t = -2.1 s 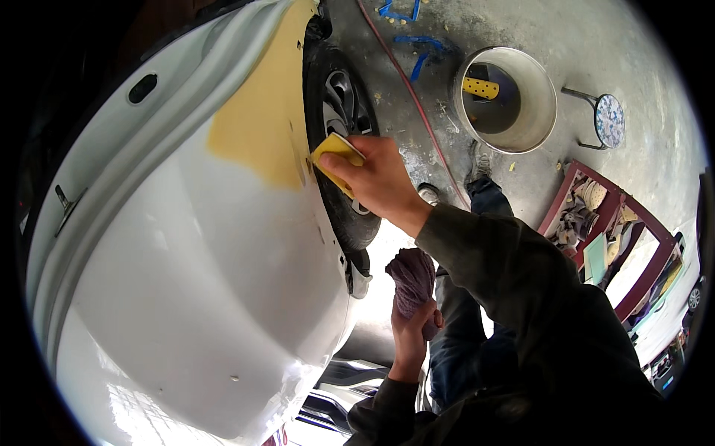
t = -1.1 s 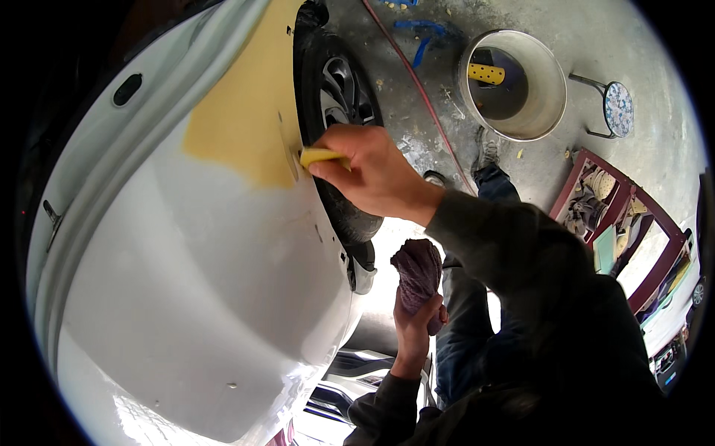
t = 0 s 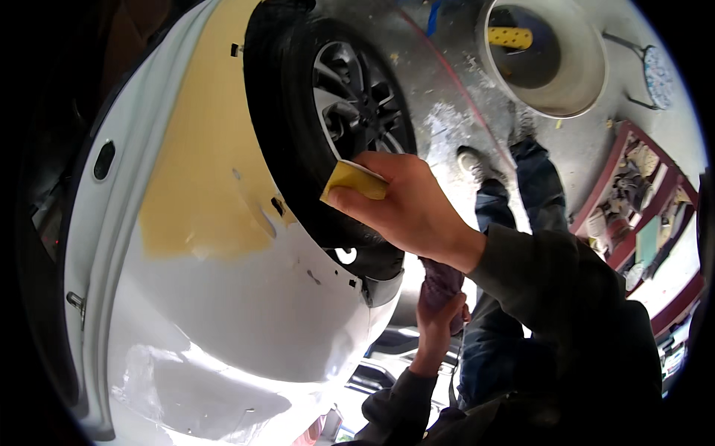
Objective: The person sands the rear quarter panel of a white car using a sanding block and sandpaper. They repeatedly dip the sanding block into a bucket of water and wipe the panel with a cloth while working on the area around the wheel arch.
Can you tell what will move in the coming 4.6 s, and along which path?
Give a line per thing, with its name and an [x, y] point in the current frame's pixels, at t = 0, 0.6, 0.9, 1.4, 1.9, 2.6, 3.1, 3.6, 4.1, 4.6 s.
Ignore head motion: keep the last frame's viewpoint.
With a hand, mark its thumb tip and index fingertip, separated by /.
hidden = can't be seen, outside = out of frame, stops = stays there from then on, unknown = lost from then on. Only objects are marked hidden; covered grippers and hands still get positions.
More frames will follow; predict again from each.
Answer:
small yellow sanding block with sandpaper: [353, 183] [302, 205] [297, 72] [267, 58] [270, 59] [268, 49] [273, 50] [273, 59] [271, 56] [267, 54]
purple cloth: [442, 285] [448, 235] [456, 247] [426, 217] [429, 221] [406, 216] [420, 218] [407, 224] stops
left hand: [461, 296]/[455, 284] [470, 266]/[462, 261] [483, 263]/[476, 253] [454, 233]/[447, 222] [456, 240]/[445, 227] [437, 242]/[425, 224] [450, 241]/[435, 228] [438, 241]/[425, 227] [446, 244]/[435, 229] [441, 245]/[427, 223]
right hand: [339, 198]/[356, 198] [292, 215]/[307, 208] [276, 67]/[300, 82] [255, 61]/[269, 66] [256, 54]/[255, 68] [252, 50]/[264, 60] [258, 44]/[264, 61] [258, 51]/[259, 67] [249, 55]/[257, 66] [249, 57]/[252, 66]

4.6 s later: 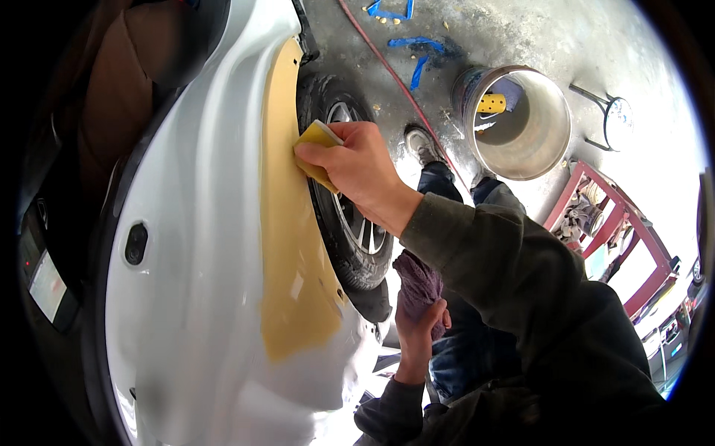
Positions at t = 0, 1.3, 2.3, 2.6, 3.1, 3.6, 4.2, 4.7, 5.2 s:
small yellow sanding block with sandpaper: [317, 152] [315, 153] [365, 123] [337, 78] [305, 76] [309, 73] [306, 67] [313, 70] [306, 76]
purple cloth: [420, 287] [430, 283] [434, 267] [447, 246] [424, 236] stops
left hand: [443, 304]/[430, 287] [450, 305]/[437, 287] [456, 286]/[441, 273] [470, 262]/[455, 251] [447, 255]/[432, 241] [446, 257]/[431, 244] stops
right hand: [302, 155]/[300, 159] [306, 163]/[309, 169] [354, 126]/[361, 130] [324, 73]/[328, 80] [299, 77]/[309, 81] [297, 66]/[299, 74] [297, 61]/[301, 66] [300, 62]/[303, 73] [297, 69]/[303, 77]

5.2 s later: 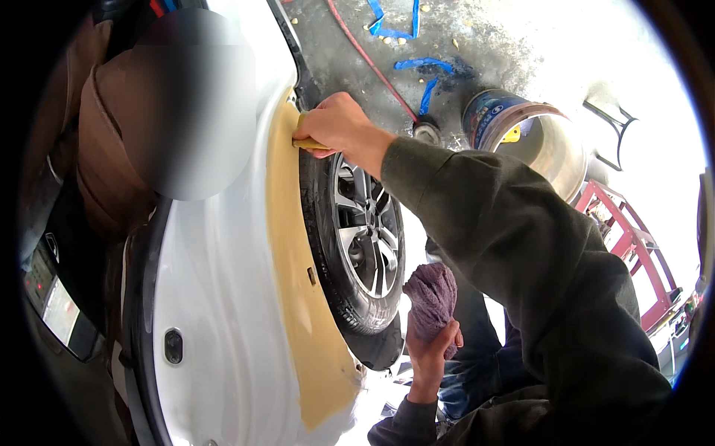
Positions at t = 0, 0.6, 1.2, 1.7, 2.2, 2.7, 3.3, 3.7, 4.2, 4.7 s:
small yellow sanding block with sandpaper: [307, 135] [517, 165] [601, 275] hidden hidden hidden hidden hidden hidden hidden
purple cloth: [431, 302] [443, 297] [531, 297] [579, 291] [579, 205] [578, 193] [577, 194] [582, 254] [575, 383] [561, 441]
left hand: [452, 321]/[438, 307] [463, 316]/[452, 304] [535, 315]/[528, 304] [568, 302]/[572, 314] [581, 224]/[566, 217] [569, 215]/[563, 195] [576, 210]/[563, 193] [543, 274]/[535, 254] [573, 358]/[547, 348] [530, 396]/[518, 394]
right hand: [296, 127]/[304, 136] [512, 155]/[509, 168] [604, 276]/[603, 275] [620, 283]/[579, 235] [570, 199]/[577, 192] [577, 174]/[584, 169] [588, 190]/[584, 164] [627, 241]/[609, 218] [576, 418]/[577, 400] outside

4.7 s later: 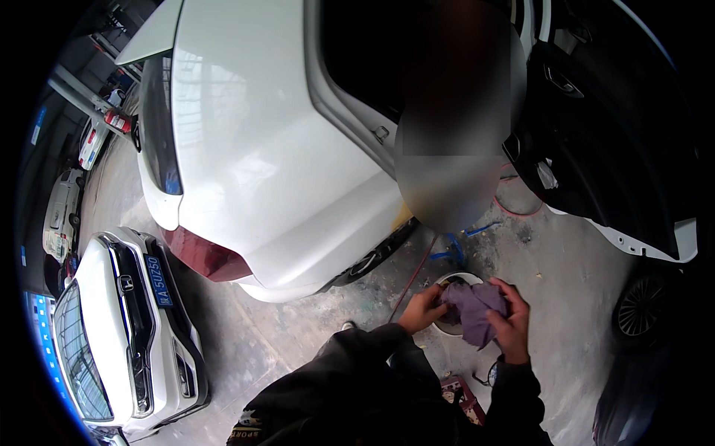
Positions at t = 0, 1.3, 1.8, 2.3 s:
purple cloth: [476, 309] [357, 343] [381, 302] [332, 273]
left hand: [446, 308]/[446, 295] [331, 328]/[331, 319] [340, 307]/[342, 296] [300, 349]/[306, 334]
right hand: [488, 313]/[493, 281] [399, 341]/[397, 331] [449, 300]/[458, 296] [294, 287]/[322, 256]

